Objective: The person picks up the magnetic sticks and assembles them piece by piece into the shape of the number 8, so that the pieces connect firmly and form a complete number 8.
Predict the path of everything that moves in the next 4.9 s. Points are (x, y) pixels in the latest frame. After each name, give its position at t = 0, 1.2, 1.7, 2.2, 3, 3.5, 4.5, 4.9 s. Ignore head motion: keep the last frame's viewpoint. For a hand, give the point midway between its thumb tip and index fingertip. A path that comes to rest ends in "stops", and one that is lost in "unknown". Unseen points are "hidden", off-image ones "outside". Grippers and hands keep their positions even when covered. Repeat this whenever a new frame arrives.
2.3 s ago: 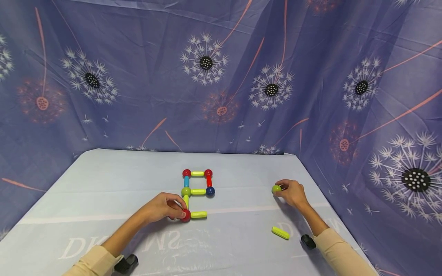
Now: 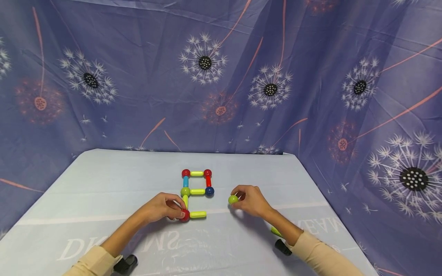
yellow-green magnetic ball: (233, 200) (215, 212) (213, 213) stops
right hand: (231, 203) (212, 216) (210, 217) (209, 217) (209, 217) (210, 216) (238, 207) (256, 213)

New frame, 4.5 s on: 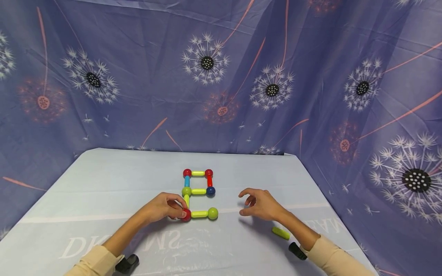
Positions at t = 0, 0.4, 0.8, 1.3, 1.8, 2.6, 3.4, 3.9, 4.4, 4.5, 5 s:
yellow-green magnetic stick: (280, 233) (280, 233) (280, 233) (279, 232) (279, 232) (258, 215) (238, 199) (227, 196) (217, 195) (216, 196) (214, 197)
right hand: (240, 207) (257, 213) (270, 227) (278, 235) (278, 235) (258, 218) (237, 202) (225, 197) (215, 195) (214, 195) (212, 197)

